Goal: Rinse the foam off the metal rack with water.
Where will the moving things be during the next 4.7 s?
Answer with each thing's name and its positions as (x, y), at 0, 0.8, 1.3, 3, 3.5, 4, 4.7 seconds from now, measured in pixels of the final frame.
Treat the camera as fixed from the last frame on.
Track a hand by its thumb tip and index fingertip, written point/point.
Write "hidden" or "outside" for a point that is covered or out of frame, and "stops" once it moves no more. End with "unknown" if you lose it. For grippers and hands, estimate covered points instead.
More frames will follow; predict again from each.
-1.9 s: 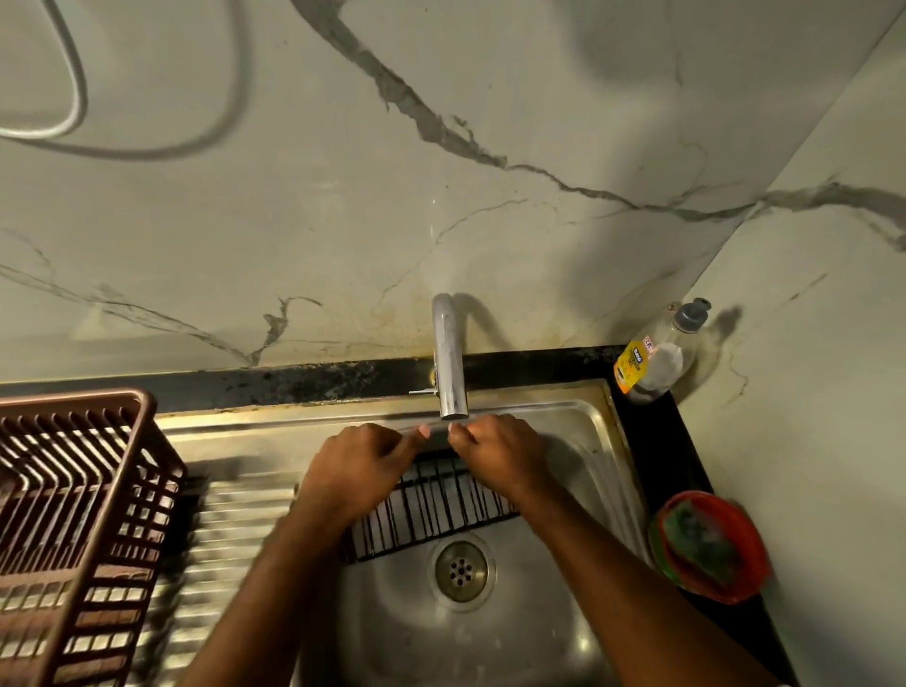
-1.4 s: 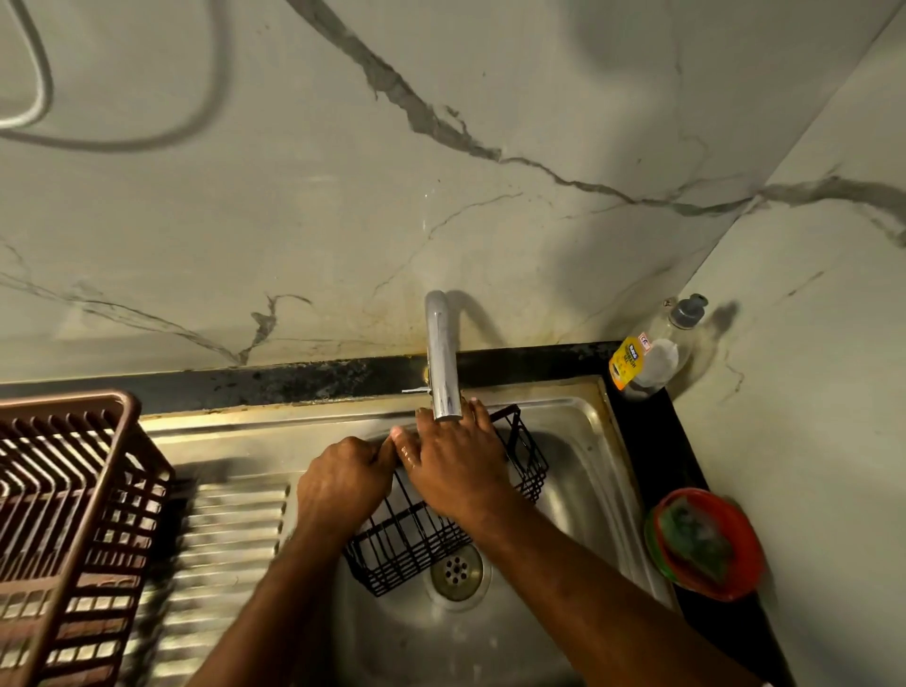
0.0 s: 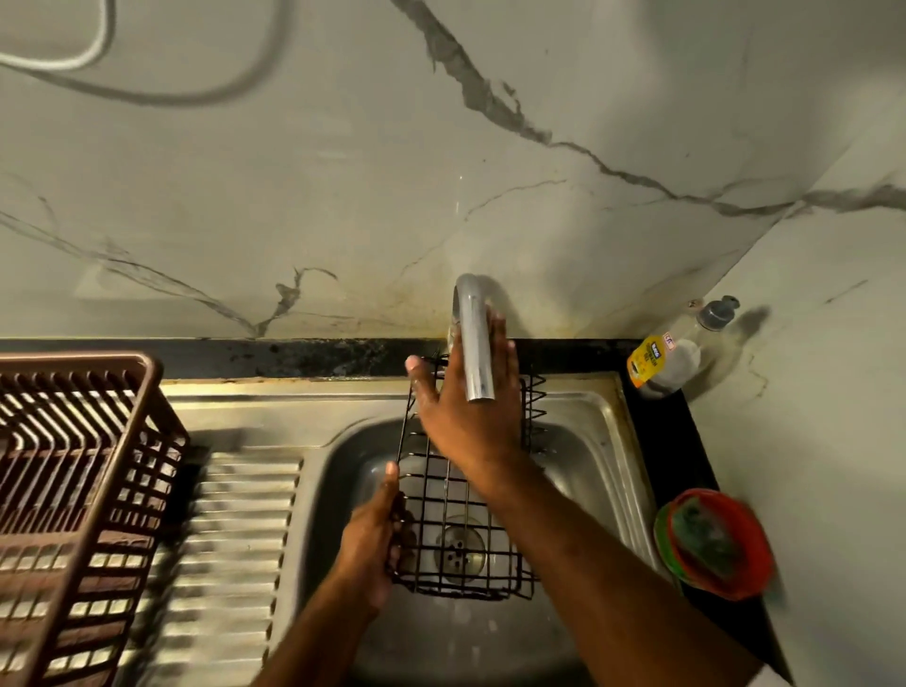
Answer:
black wire rack: (464, 484) (446, 472) (449, 470) (424, 444) (469, 489) (491, 478) (478, 485)
left hand: (399, 460)/(407, 507) (374, 471)/(379, 518) (384, 470)/(392, 520) (375, 471)/(395, 506) (400, 478)/(434, 520) (436, 498)/(441, 493) (407, 500)/(439, 542)
right hand: (413, 361)/(475, 315) (416, 377)/(476, 319) (462, 531)/(504, 460) (443, 447)/(518, 385) (437, 397)/(487, 338) (392, 541)/(437, 448) (380, 579)/(432, 483)

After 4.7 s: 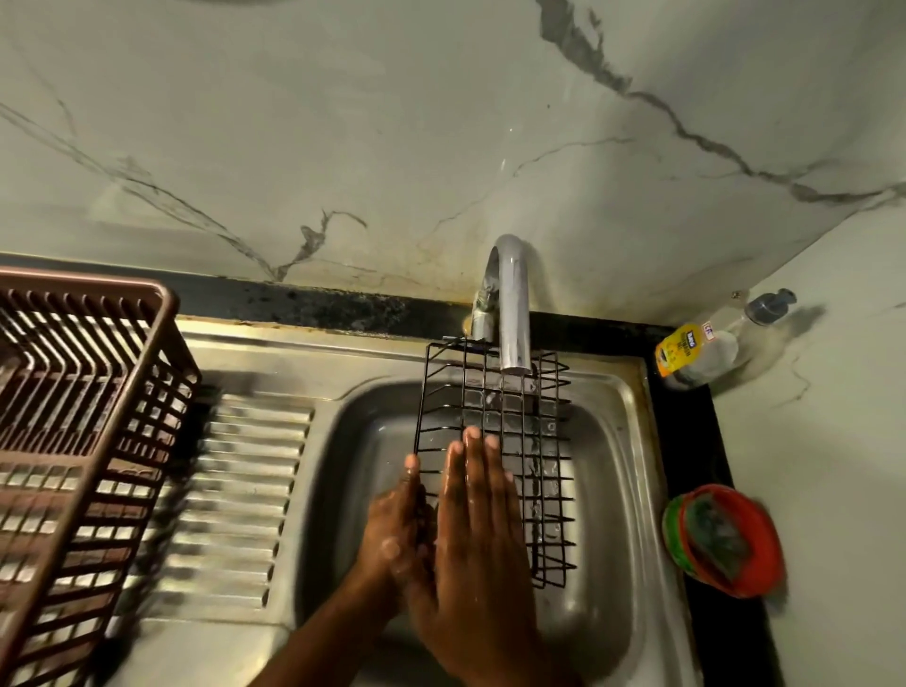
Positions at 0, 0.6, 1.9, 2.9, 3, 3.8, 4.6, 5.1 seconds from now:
black wire rack: (493, 456) (449, 452) (411, 451) (465, 457) (463, 456) (442, 466) (459, 463) (436, 477)
left hand: (419, 463)/(447, 508) (379, 460)/(404, 514) (338, 461)/(343, 511) (390, 442)/(410, 486) (393, 425)/(421, 466) (357, 419)/(382, 459) (368, 404)/(392, 441) (355, 416)/(390, 444)
right hand: (390, 539)/(450, 449) (402, 512)/(447, 425) (472, 330)/(461, 343) (528, 412)/(515, 410) (528, 413)/(518, 414) (442, 396)/(506, 352) (434, 392)/(474, 309) (515, 547)/(501, 506)

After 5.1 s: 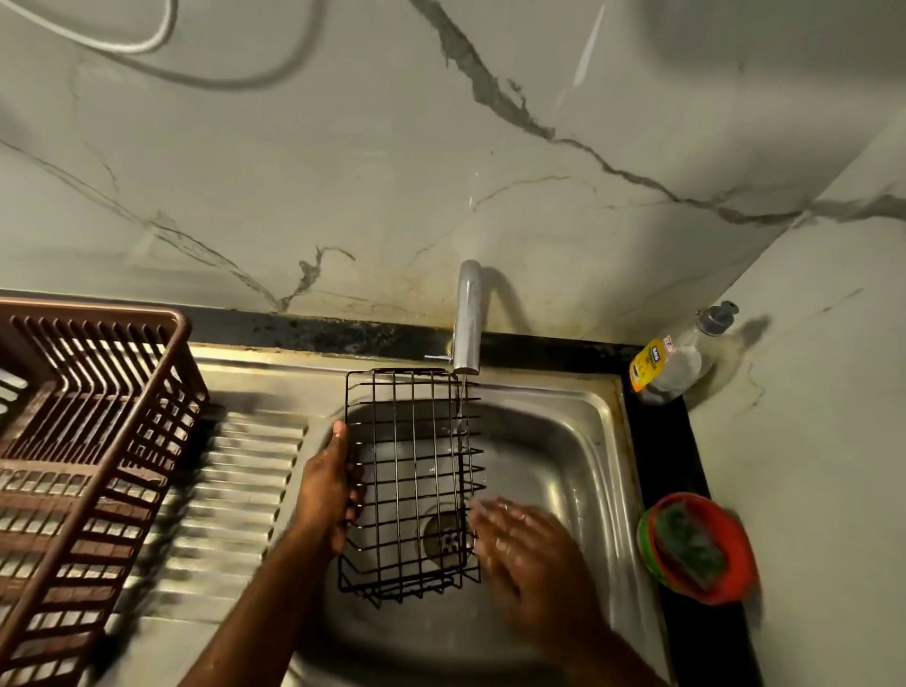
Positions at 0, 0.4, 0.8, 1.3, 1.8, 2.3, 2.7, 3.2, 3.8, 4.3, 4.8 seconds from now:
black wire rack: (411, 482) (422, 489) (428, 504) (461, 503) (455, 495) (437, 496) (446, 466) (429, 465) (469, 456) (464, 471) (467, 466)
left hand: (336, 423)/(369, 451) (350, 424)/(365, 459) (368, 430)/(377, 477) (443, 432)/(441, 479) (485, 524)/(485, 501) (403, 416)/(386, 381) (416, 448)/(420, 389) (501, 460)/(498, 382) (407, 431)/(409, 382) (443, 432)/(470, 388) (462, 433)/(451, 349)
right hand: (478, 544)/(467, 506) (446, 354)/(430, 346) (501, 407)/(507, 390) (535, 428)/(560, 419) (466, 472)/(536, 426) (489, 493)/(505, 413) (500, 447)/(528, 386) (503, 448)/(496, 423) (553, 469)/(551, 463) (479, 474)/(528, 409) (541, 447)/(558, 396)

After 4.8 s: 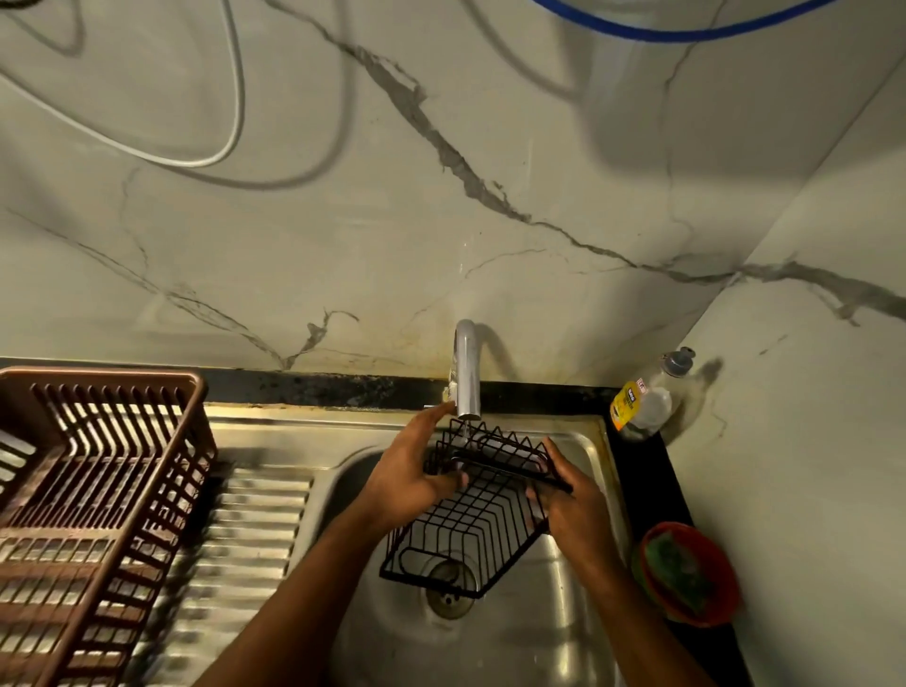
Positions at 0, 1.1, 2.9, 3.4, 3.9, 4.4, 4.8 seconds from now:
black wire rack: (471, 507) (466, 503) (473, 551) (452, 535) (440, 554) (434, 596) (449, 559)
left hand: (466, 475)/(452, 398) (378, 444)/(405, 468) (373, 460)/(400, 479) (367, 519)/(371, 512) (345, 461)/(369, 486) (421, 517)/(426, 524) (398, 513)/(407, 511)
right hand: (538, 485)/(549, 437) (557, 499)/(544, 524) (490, 465)/(478, 497) (519, 516)/(512, 516) (511, 512)/(484, 496) (479, 496)/(453, 490) (476, 455)/(461, 472)

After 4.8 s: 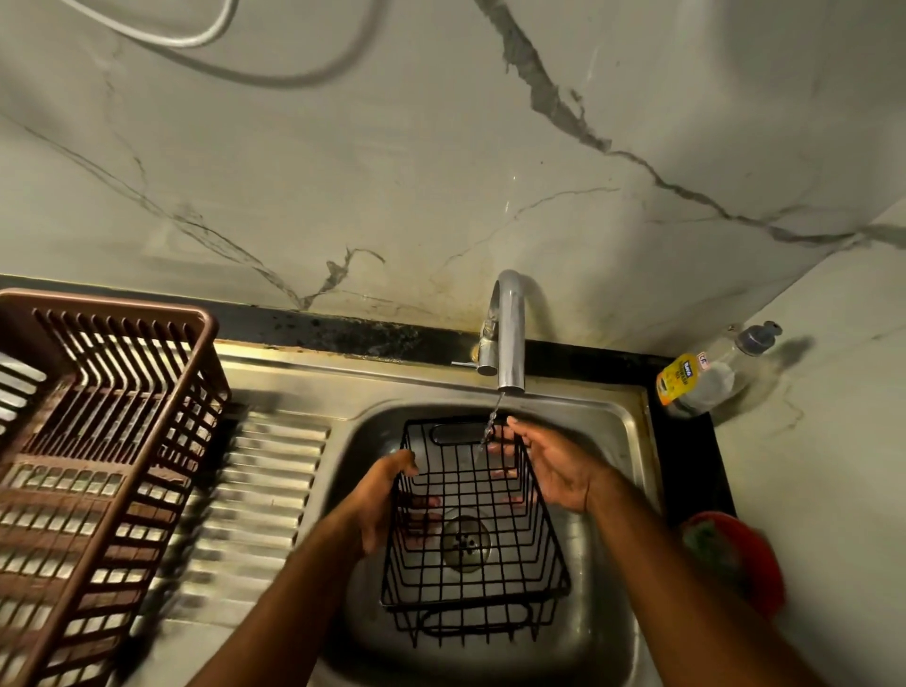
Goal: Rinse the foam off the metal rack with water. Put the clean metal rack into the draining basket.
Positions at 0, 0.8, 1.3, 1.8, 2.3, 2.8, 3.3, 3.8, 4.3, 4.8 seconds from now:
black wire rack: (470, 527) (476, 506) (461, 499) (479, 496) (479, 493) (477, 481) (474, 509) (463, 528) (475, 551) (482, 528)
chrome faucet lever: (463, 363) (463, 363) (463, 363) (463, 363) (474, 356) (484, 352) stops
left hand: (418, 475)/(427, 473) (434, 508)/(380, 494) (440, 523)/(388, 520) (451, 524)/(400, 519) (449, 528)/(401, 516) (439, 521)/(404, 513) (405, 518)/(385, 498) (417, 473)/(405, 464) (498, 480)/(422, 440) (417, 493)/(439, 518)
right hand: (506, 422)/(487, 437) (562, 472)/(547, 465) (471, 417)/(466, 412) (467, 373)/(469, 348) (486, 353)/(491, 357) (501, 371)/(508, 352) (564, 492)/(562, 471) (554, 587)/(553, 574) (476, 556)/(458, 542) (556, 558)/(536, 538)

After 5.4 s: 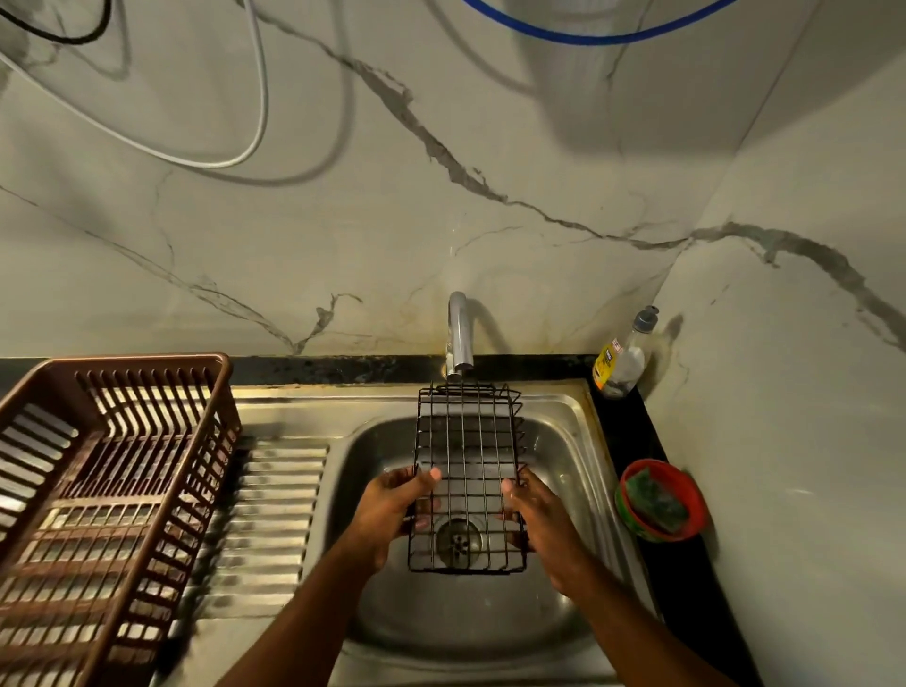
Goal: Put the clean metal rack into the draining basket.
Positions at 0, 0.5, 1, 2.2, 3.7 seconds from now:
black wire rack: (469, 479) (464, 493) (434, 495) outside (48, 537)
left hand: (439, 476)/(435, 479) (437, 486)/(432, 496) (401, 483)/(401, 491) outside (2, 494)/(38, 507)
right hand: (503, 481)/(506, 470) (497, 492)/(503, 483) (472, 488)/(471, 483) outside (85, 517)/(100, 536)

